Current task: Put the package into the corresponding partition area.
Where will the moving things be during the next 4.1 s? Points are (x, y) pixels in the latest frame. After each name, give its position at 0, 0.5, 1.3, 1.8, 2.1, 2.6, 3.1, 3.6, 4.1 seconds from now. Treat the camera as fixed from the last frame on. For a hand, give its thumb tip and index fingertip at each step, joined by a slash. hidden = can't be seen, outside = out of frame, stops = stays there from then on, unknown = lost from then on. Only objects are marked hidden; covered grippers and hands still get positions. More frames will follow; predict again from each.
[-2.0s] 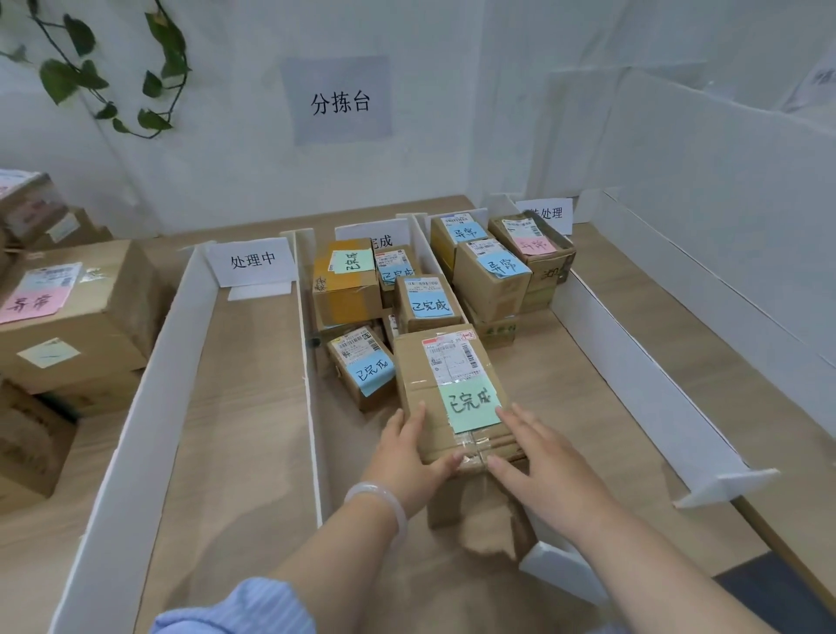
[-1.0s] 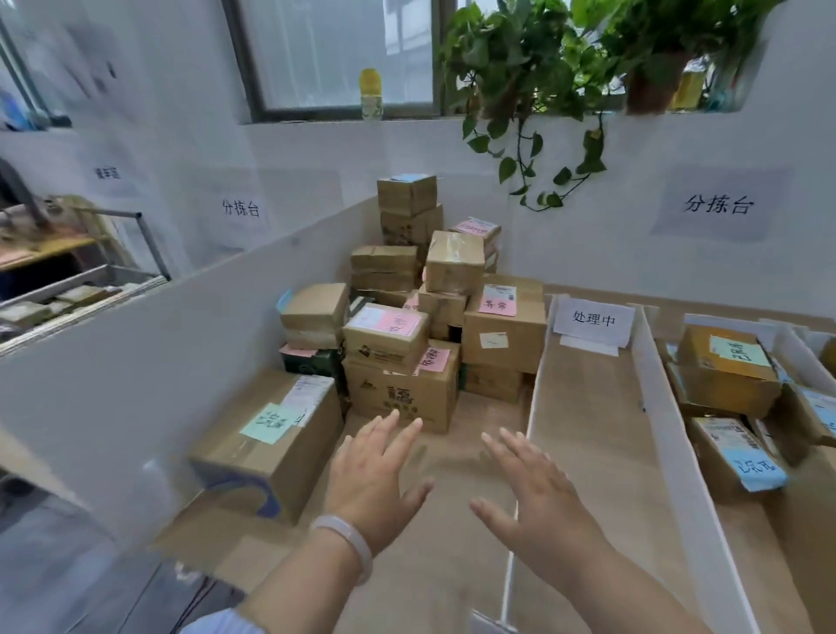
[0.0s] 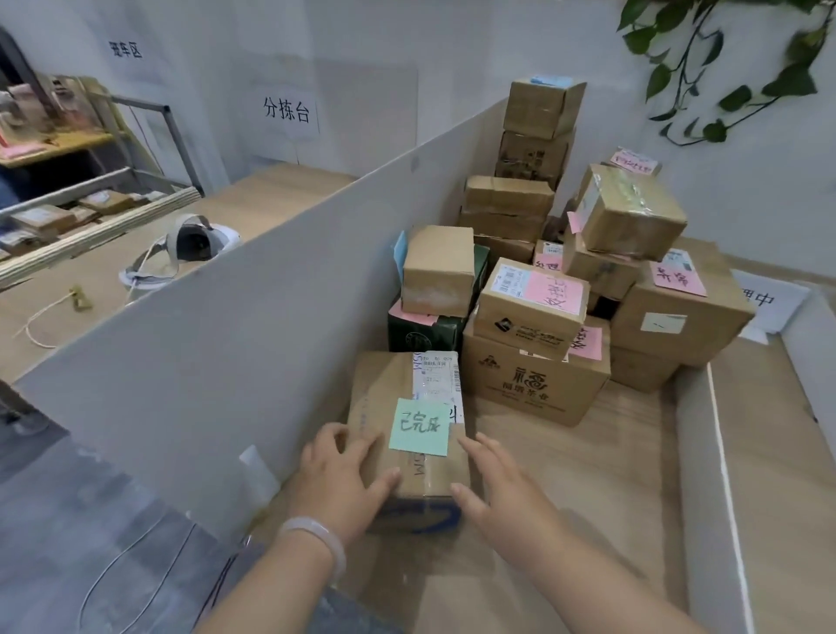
large blue-printed cardboard box with green note: (410, 431) (439, 458) outside outside outside outside outside stops
left hand: (399, 467)/(378, 426) (434, 523)/(404, 449) outside outside outside outside outside outside (648, 501)/(603, 401)
right hand: (452, 480)/(459, 427) (493, 517)/(500, 460) outside unknown

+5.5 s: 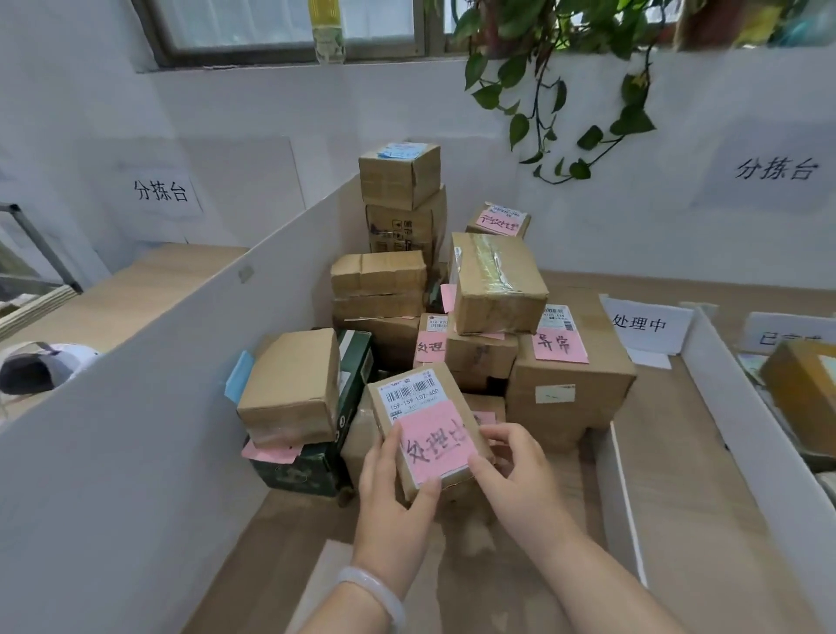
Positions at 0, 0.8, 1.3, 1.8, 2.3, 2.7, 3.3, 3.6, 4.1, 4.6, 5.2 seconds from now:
small cardboard box with pink note and barcode: (428, 429) outside hidden hidden outside (706, 495) (648, 407) (638, 376) (650, 389) stops
left hand: (432, 474)/(403, 420) outside unknown
right hand: (469, 457)/(475, 433) outside unknown

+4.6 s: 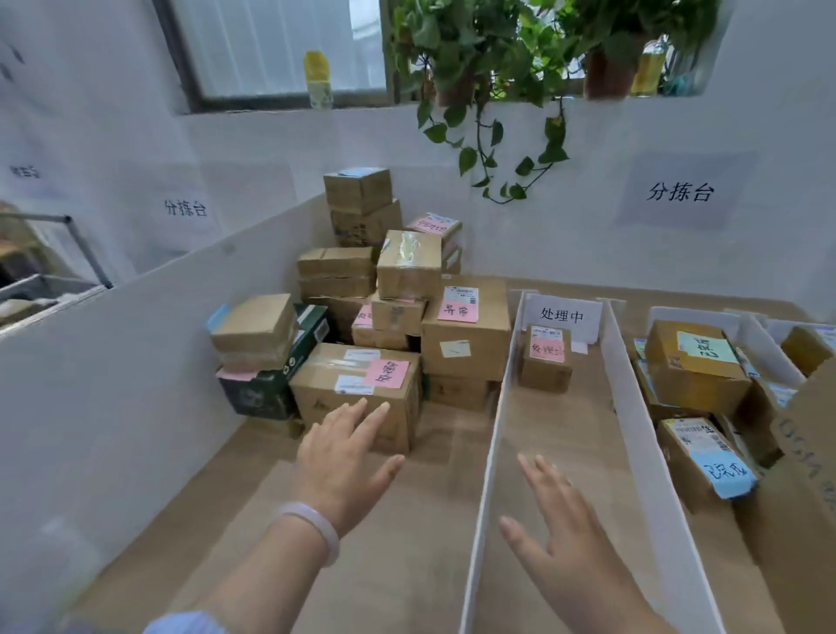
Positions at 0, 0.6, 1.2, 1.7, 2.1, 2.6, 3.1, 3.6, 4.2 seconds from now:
small taped cardboard box with blue note: (253, 332) (253, 332) (253, 320) (276, 296) (306, 326) (331, 343) (382, 388) (535, 469) outside
left hand: (399, 452)/(383, 401) (223, 368)/(207, 335) (241, 319)/(223, 295) (258, 299)/(263, 289) (266, 330)/(275, 315) (298, 348)/(310, 348) (358, 382)/(374, 377) (485, 460)/(495, 406) (785, 595)/(775, 528)
right hand: (499, 513)/(517, 452) (269, 388)/(293, 347) (239, 338)/(274, 308) (286, 310)/(301, 276) (292, 343)/(331, 323) (332, 357)/(340, 342) (394, 377)/(442, 381) (574, 484)/(630, 491) outside

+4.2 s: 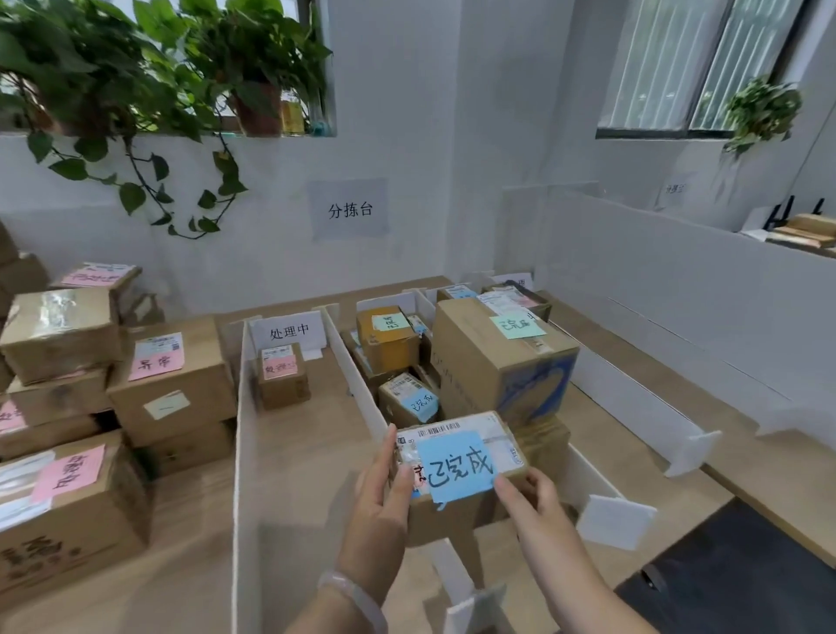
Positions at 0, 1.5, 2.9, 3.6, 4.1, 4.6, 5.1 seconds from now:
small taped cardboard box with blue note: (460, 475) (449, 446) (423, 451) (416, 444) stops
left hand: (414, 463)/(398, 426) (431, 435)/(418, 404) (376, 486)/(358, 445) (237, 525)/(208, 484) outside outside outside
right hand: (496, 468)/(516, 458) (456, 483)/(480, 428) (432, 496)/(431, 448) (280, 499)/(273, 443) (26, 552)/(43, 490) outside outside

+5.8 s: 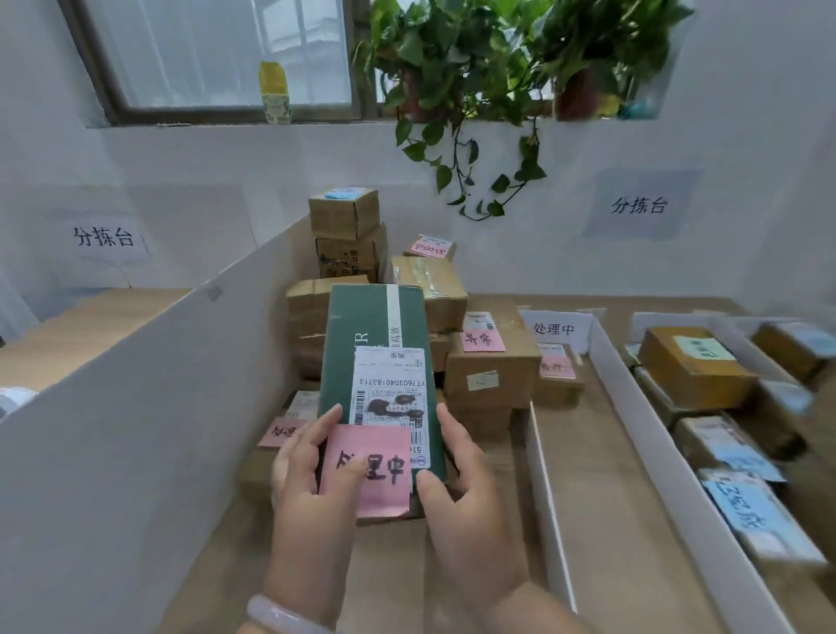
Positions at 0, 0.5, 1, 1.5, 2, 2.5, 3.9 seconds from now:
dark green box with pink note: (380, 396) (708, 502) (693, 518) (642, 456) (611, 441) (589, 416) (589, 416)
left hand: (364, 460)/(343, 405) (741, 567)/(706, 497) (737, 566)/(668, 497) (642, 496)/(617, 453) (615, 484)/(581, 443) (609, 484)/(581, 436) (414, 319)/(398, 285)
right hand: (420, 476)/(433, 403) (799, 593)/(814, 518) (753, 564)/(744, 506) (675, 481)/(677, 455) (645, 486)/(640, 450) (630, 475)/(624, 448) (453, 301)/(473, 287)

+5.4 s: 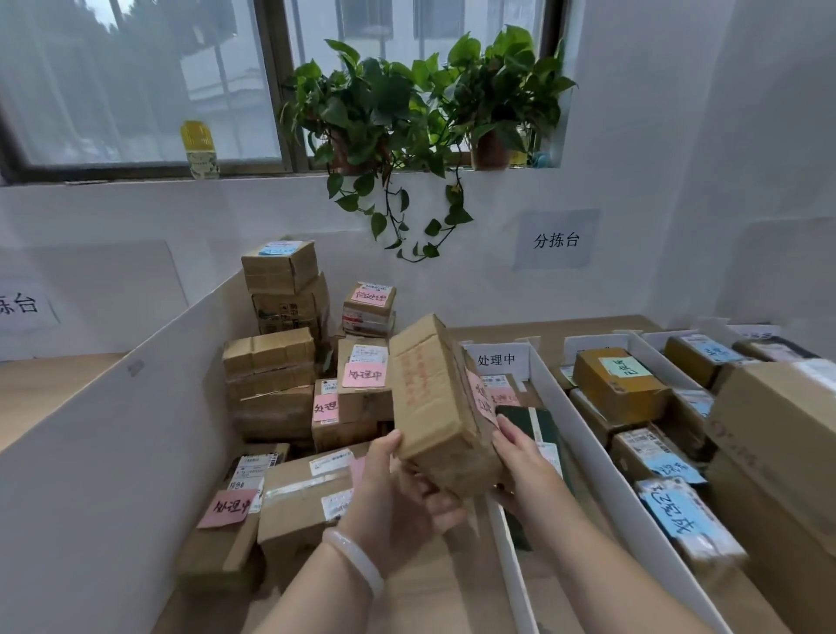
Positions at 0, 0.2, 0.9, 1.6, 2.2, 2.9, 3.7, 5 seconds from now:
taped cardboard box with red print and pink note: (444, 403) (490, 420) (615, 507) (713, 531) outside outside outside outside
left hand: (408, 429)/(452, 438) (446, 454)/(452, 430) (598, 519)/(565, 471) (687, 540)/(649, 474) outside outside outside outside
right hand: (486, 428)/(490, 405) (531, 455)/(544, 418) (679, 528)/(679, 503) (820, 562)/(833, 532) outside outside outside outside

